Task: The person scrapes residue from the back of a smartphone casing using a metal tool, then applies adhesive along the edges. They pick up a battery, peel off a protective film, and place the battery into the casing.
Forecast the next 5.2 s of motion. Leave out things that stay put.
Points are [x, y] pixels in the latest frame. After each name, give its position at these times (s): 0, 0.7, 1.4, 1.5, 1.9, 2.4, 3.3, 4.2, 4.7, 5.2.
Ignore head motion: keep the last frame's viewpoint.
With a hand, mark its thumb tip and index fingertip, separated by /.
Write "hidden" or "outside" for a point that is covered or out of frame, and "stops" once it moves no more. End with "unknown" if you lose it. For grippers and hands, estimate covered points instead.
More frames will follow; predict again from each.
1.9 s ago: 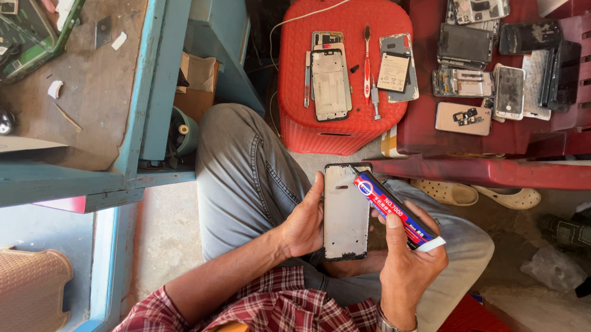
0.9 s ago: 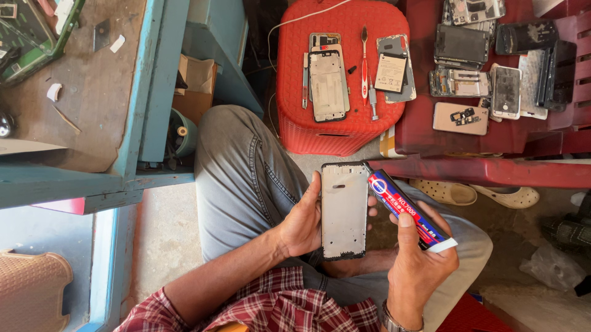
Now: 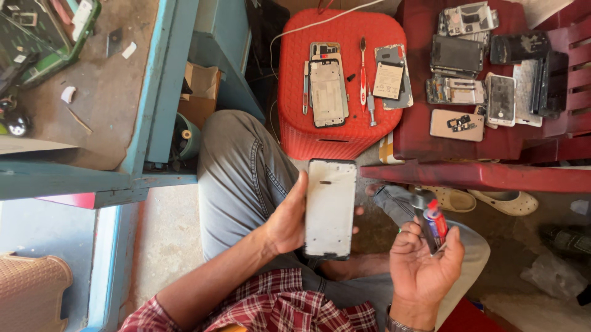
silver phone frame with black edges: [331, 209] [237, 194] [245, 194] [240, 180] stops
red and blue glue tube: [433, 224] [421, 251] [423, 243] [425, 242] [465, 242] [468, 221] [378, 241] [368, 244] [366, 246] [360, 235]
small black glue cap: [351, 77] [351, 77] [351, 77] [351, 77] hidden hidden [352, 176] [343, 190] [343, 192] [343, 200]
left hand: [302, 173]/[349, 179] [244, 194]/[246, 168] [255, 187]/[231, 141] [295, 193]/[282, 148] [361, 80]/[365, 77] [358, 65]/[360, 61] [342, 175]/[354, 171] [336, 184]/[345, 186] [337, 187]/[345, 186] [342, 198]/[349, 196]
right hand: [457, 230]/[435, 213] [421, 276]/[414, 228] [420, 261]/[402, 230] [419, 259]/[406, 227] [444, 260]/[435, 231] [440, 246]/[433, 223] [354, 246]/[372, 222] [346, 247]/[367, 222] [348, 250]/[363, 226] [350, 245]/[352, 226]

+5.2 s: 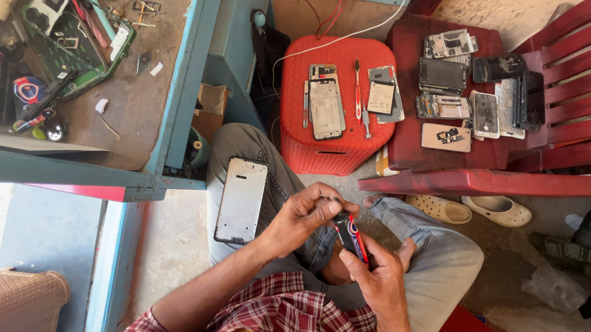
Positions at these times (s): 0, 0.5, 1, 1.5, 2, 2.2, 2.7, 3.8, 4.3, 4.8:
red and blue glue tube: [351, 239] [369, 164] [344, 71] [348, 76] stops
small black glue cap: [332, 201] [367, 129] [338, 53] [348, 46] stops
white phone midframe with black rim: [326, 109] [326, 109] [326, 109] [318, 98] [351, 82] [374, 85] [378, 88] stops
phone display panel with orange flex cable: hidden hidden hidden hidden [324, 101] [324, 101] [329, 96] [368, 89] [355, 226] [343, 227]
left hand: [334, 205]/[341, 204] [272, 186]/[272, 167] [209, 217]/[200, 204] [216, 207]/[206, 192] [208, 208]/[197, 192] [208, 208]/[196, 191] [208, 208]/[198, 193] [204, 224]/[195, 212] [341, 224]/[363, 210] [338, 240]/[360, 214]
right hand: [344, 254]/[346, 236] [358, 188]/[372, 164] [339, 92]/[351, 73] [309, 131]/[335, 110] [338, 119]/[367, 101] [361, 113]/[390, 98] [331, 122]/[347, 115] [380, 131]/[377, 132] [369, 262]/[364, 253] [375, 248]/[370, 241]

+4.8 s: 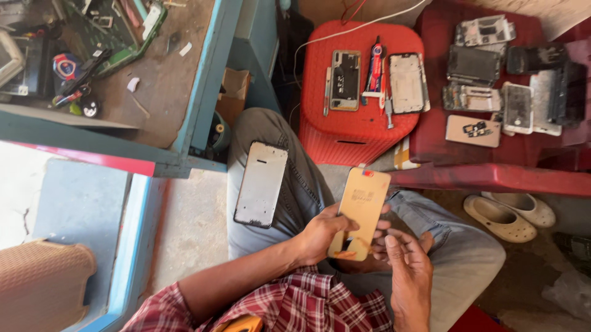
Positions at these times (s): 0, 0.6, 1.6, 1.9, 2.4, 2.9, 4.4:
phone display panel with orange flex cable: [359, 214] [239, 228] [204, 238] [212, 238] [219, 233] [232, 238] [253, 223]
slim metal scraper knife: [327, 91] [327, 91] [362, 99] [417, 136] [350, 214] [274, 180] [291, 170]
left hand: [353, 227]/[377, 203] [233, 247]/[262, 225] [197, 268]/[225, 235] [207, 265]/[231, 233] [213, 261]/[235, 236] [216, 264]/[254, 216] [238, 247]/[265, 210]
right hand: [389, 239]/[384, 232] [343, 124]/[344, 122] [379, 99]/[379, 99] [433, 123]/[431, 128] [355, 217]/[344, 208] [281, 182]/[286, 176] [295, 174]/[299, 167]

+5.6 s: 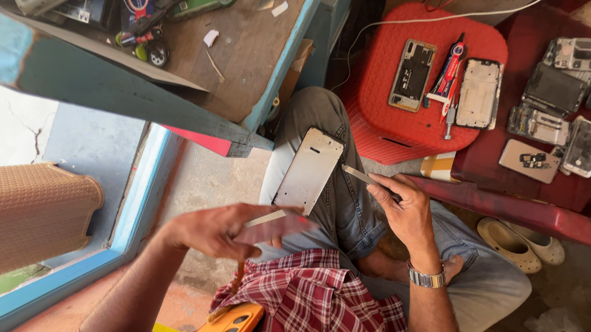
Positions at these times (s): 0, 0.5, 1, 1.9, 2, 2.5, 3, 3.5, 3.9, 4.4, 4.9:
phone display panel with orange flex cable: [274, 226] [241, 199] [241, 195] [269, 203] [274, 201] [278, 201] [279, 206] [279, 207] [281, 209] [281, 207] [273, 199]
slim metal scraper knife: [369, 182] [357, 204] [342, 223] [345, 214] [346, 214] [356, 213] [358, 174] [336, 160] [335, 161] [373, 179] [352, 202]
left hand: [250, 256]/[296, 213] [228, 235]/[254, 205] [225, 231]/[253, 201] [248, 234]/[276, 214] [252, 233]/[280, 212] [252, 235]/[279, 212] [255, 237]/[286, 207] [255, 239]/[290, 202] [257, 240]/[286, 197] [254, 237]/[279, 193] [252, 226]/[281, 189]
right hand: [369, 187]/[373, 175] [363, 207]/[364, 201] [344, 230]/[345, 212] [345, 221]/[348, 204] [345, 221]/[348, 204] [357, 219]/[359, 205] [359, 176]/[365, 167] [336, 160]/[354, 164] [339, 164]/[359, 166] [372, 182]/[375, 175] [354, 212]/[352, 199]

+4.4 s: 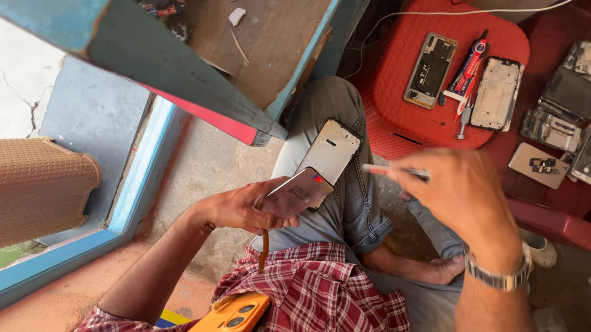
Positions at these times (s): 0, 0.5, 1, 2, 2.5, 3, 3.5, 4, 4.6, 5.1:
phone display panel with orange flex cable: [295, 195] [289, 186] [292, 185] [296, 197] [293, 183] [330, 176] [381, 207] [388, 223] [401, 231] [420, 231]
slim metal scraper knife: [393, 172] [367, 194] [366, 189] [438, 135] [431, 92] [438, 101] stops
left hand: [269, 223]/[294, 181] [267, 211]/[297, 177] [270, 211]/[298, 173] [273, 218]/[300, 200] [273, 199]/[306, 188] [327, 188]/[348, 168] [371, 228]/[393, 191] [379, 246]/[393, 206] [404, 214]/[424, 221] [426, 223]/[445, 223]
right hand: [393, 174]/[395, 168] [368, 204]/[366, 190] [366, 199]/[364, 186] [435, 139]/[431, 137] [428, 103]/[426, 102] [429, 115]/[430, 108] [413, 185]/[430, 174] [438, 202]/[449, 199] [441, 250]/[445, 253] [462, 265]/[467, 256]

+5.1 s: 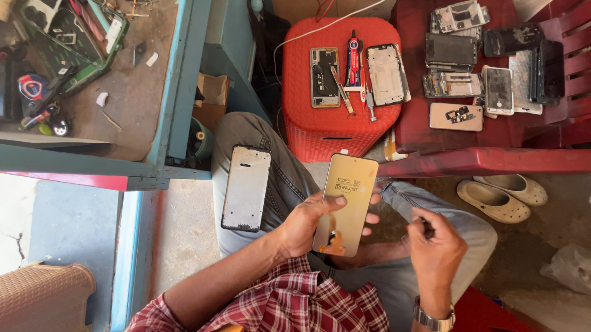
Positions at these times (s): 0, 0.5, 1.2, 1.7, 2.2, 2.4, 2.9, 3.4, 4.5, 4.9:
phone display panel with orange flex cable: [345, 205] [345, 216] [346, 211] [357, 198] [360, 190] [355, 186] [351, 176] [352, 180] [455, 201] [483, 190]
left hand: [341, 195]/[367, 188] [326, 188]/[361, 206] [326, 180]/[368, 190] [344, 175]/[370, 183] [343, 169]/[366, 174] [340, 166]/[361, 171] [332, 158]/[355, 160] [334, 162]/[359, 168] [250, 176]/[269, 176] [262, 247]/[204, 213]
right hand: [415, 217]/[415, 207] [358, 216]/[353, 184] [422, 202]/[429, 191] [402, 210]/[386, 210] [411, 211]/[419, 202] [431, 205]/[422, 204] [333, 250]/[346, 213] [395, 222]/[385, 213] [471, 247]/[422, 202] [490, 236]/[458, 189]

